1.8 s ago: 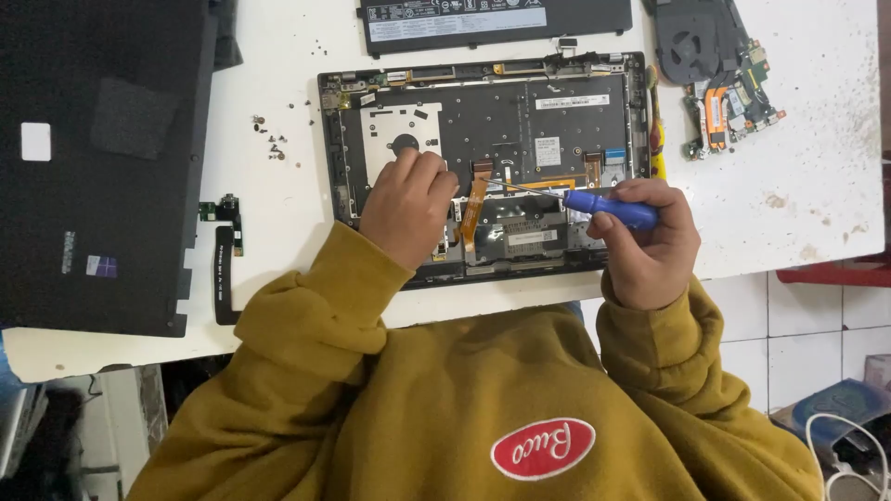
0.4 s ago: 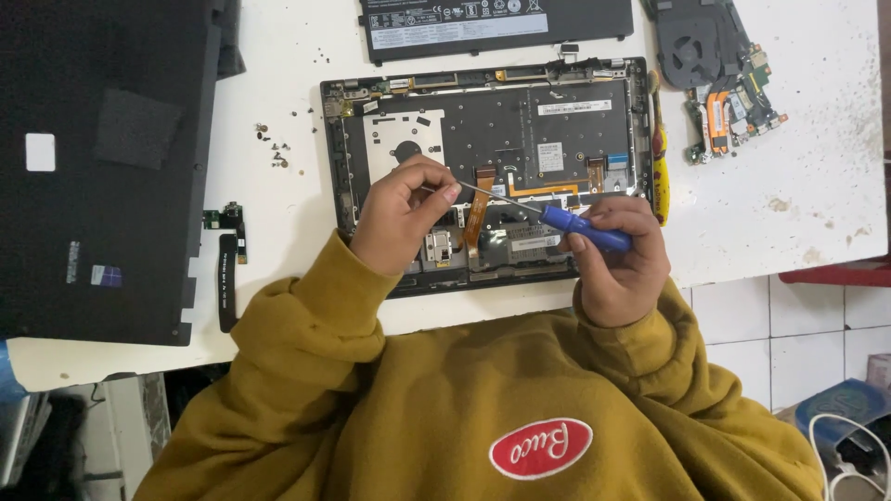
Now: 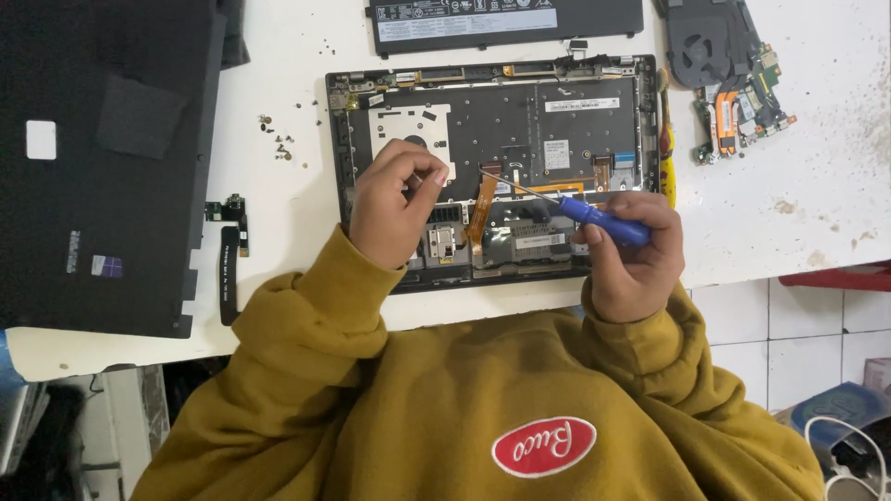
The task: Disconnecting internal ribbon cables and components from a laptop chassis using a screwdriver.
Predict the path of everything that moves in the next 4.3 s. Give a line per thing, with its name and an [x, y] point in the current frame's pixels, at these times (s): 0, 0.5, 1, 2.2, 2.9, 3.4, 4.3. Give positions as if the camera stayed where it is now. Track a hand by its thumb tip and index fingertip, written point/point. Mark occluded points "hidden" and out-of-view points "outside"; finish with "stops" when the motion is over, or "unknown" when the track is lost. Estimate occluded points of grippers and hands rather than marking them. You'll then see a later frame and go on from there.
blue-handled screwdriver: [588, 214] [590, 212] [593, 217] [591, 226] [593, 225] [594, 233] [587, 236]
left hand: [440, 167]/[444, 172] [450, 183]/[454, 184] [444, 205]/[462, 212] [473, 213]/[467, 202] [472, 205]/[471, 207] [468, 212]/[474, 214] [460, 208]/[464, 208]
right hand: [596, 224]/[620, 217] [600, 218]/[624, 215] [601, 223]/[628, 216] [607, 231]/[637, 222] [615, 234]/[642, 215] [618, 244]/[651, 229] [613, 246]/[647, 233]

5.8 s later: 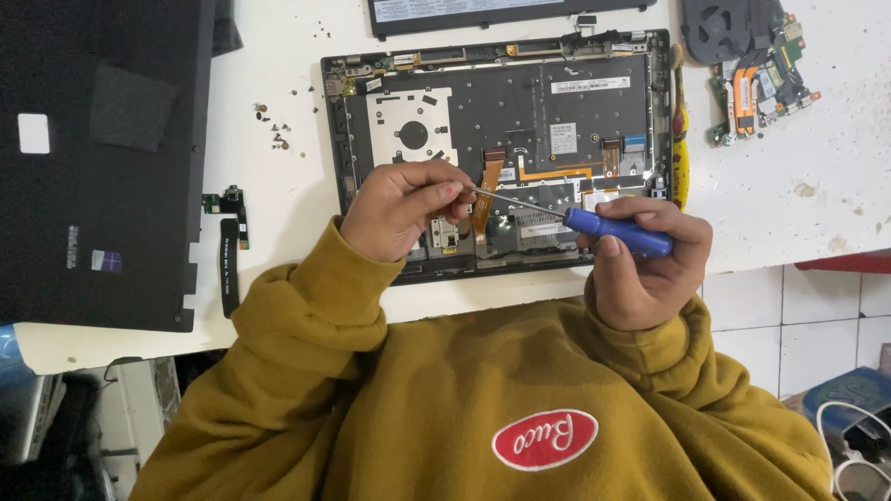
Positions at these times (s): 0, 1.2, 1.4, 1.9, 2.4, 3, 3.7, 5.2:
blue-handled screwdriver: [592, 224] [580, 229] [578, 230] [578, 232] [581, 229] [581, 230] [602, 224] [646, 215]
left hand: [454, 188]/[469, 190] [453, 178]/[467, 184] [454, 180]/[465, 185] [457, 180]/[465, 189] [454, 179]/[467, 187] [456, 181]/[466, 190] [447, 170]/[463, 178] [489, 212]/[498, 193]
right hand: [615, 236]/[650, 229] [596, 243]/[633, 237] [593, 244]/[630, 238] [592, 247]/[631, 242] [596, 243]/[635, 233] [596, 243]/[635, 236] [615, 238]/[660, 230] [658, 216]/[705, 205]

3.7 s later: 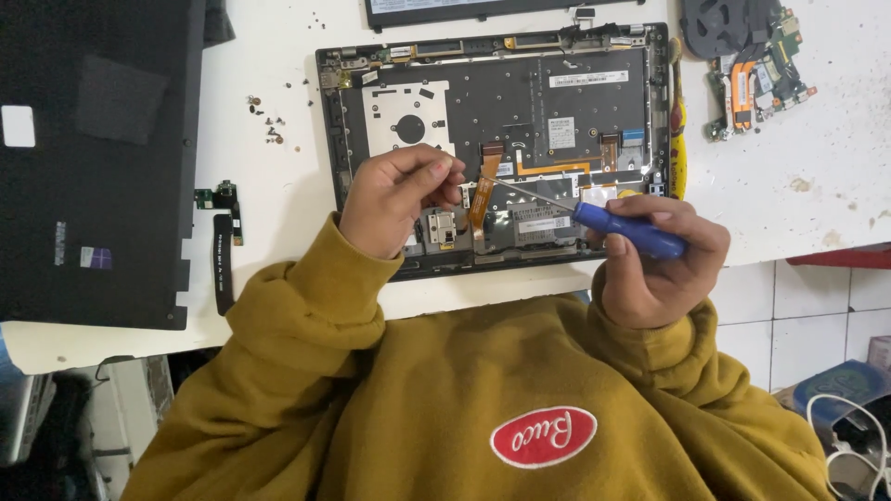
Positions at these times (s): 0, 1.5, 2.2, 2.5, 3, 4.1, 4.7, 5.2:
blue-handled screwdriver: [601, 220] [645, 211] [647, 212] [654, 211] [655, 211] [643, 211] stops
left hand: [444, 165]/[460, 173] [487, 208]/[496, 189] [483, 207]/[496, 187] stops
right hand: [615, 234]/[660, 226] [657, 212]/[704, 200] [660, 214]/[707, 201] [668, 213]/[716, 202] [669, 212]/[719, 203] [657, 213]/[701, 199] stops

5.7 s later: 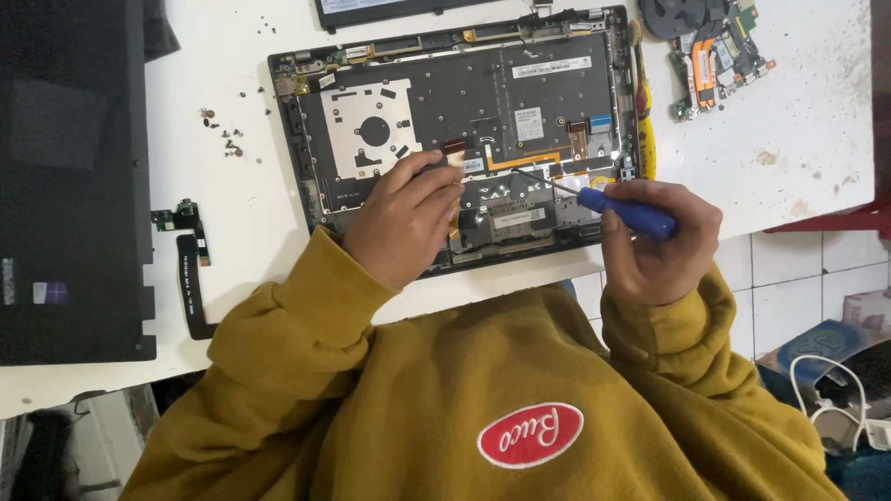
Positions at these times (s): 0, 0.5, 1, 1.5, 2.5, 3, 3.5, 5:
blue-handled screwdriver: [606, 206] [587, 222] [569, 228] [563, 231] [590, 224] [616, 197] stops
left hand: [457, 207]/[460, 188] [456, 207]/[462, 189] [456, 208]/[462, 190] [457, 206]/[464, 190] [488, 195]/[504, 178] [480, 194]/[501, 178] [477, 197]/[500, 179] [486, 195]/[504, 177]
right hand: [605, 205]/[626, 189] [590, 234]/[617, 224] [577, 253]/[583, 254] [575, 265]/[575, 270] [589, 235]/[613, 225] [611, 202]/[671, 186] [602, 196]/[640, 175] [612, 190]/[649, 167]

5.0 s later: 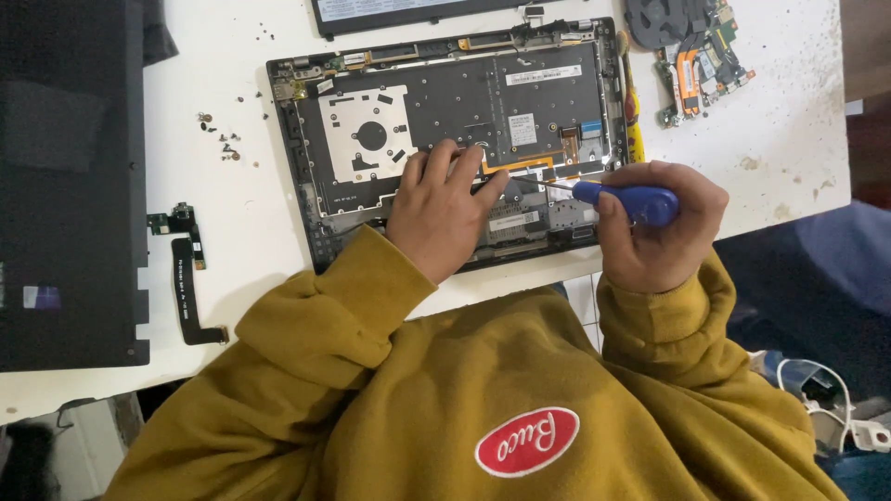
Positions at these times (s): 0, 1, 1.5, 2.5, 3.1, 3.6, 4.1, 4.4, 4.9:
blue-handled screwdriver: [603, 196] [605, 189] [606, 193] [602, 184] [615, 158] [618, 157] [625, 161] stops
left hand: [481, 198]/[499, 181] [478, 197]/[497, 183] [474, 196]/[495, 181] [475, 195]/[495, 177] [474, 192]/[494, 179] [472, 192]/[502, 177] [473, 195]/[502, 179] [457, 191]/[504, 171] [469, 198]/[502, 182]
right hand: [605, 191]/[641, 168] [606, 186]/[654, 163] [607, 189]/[655, 167] [609, 176]/[654, 152] [634, 143]/[666, 123] [638, 142]/[666, 122] [643, 145]/[675, 125] [646, 148]/[675, 140] [639, 152]/[671, 133]

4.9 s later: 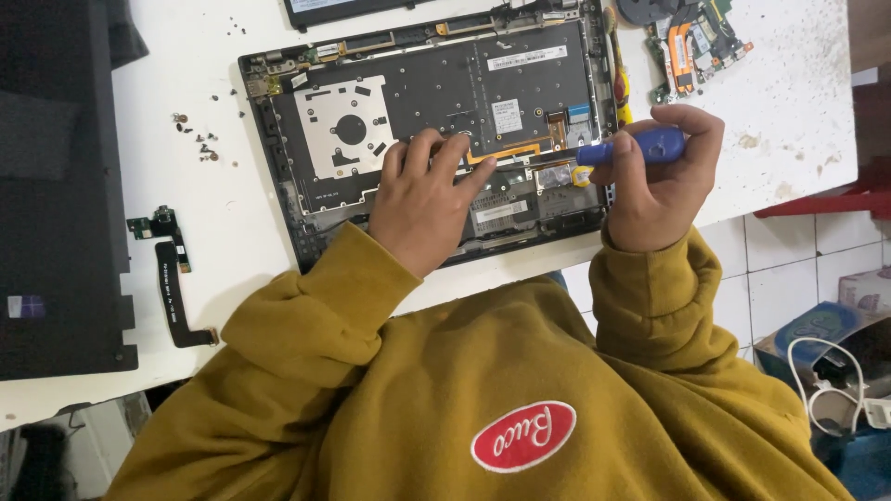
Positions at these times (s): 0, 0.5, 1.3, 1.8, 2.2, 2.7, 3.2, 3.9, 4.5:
blue-handled screwdriver: [607, 152] [603, 157] [597, 158] [608, 157] [608, 160] [601, 161] [593, 161] [553, 151] [537, 133]
right hand: [624, 135]/[657, 114] [620, 143]/[658, 120] [616, 147]/[648, 126] [623, 144]/[660, 122] [622, 148]/[659, 127] [613, 151]/[650, 126] [608, 149]/[643, 126] [532, 147]/[554, 120] [521, 128]/[523, 99]

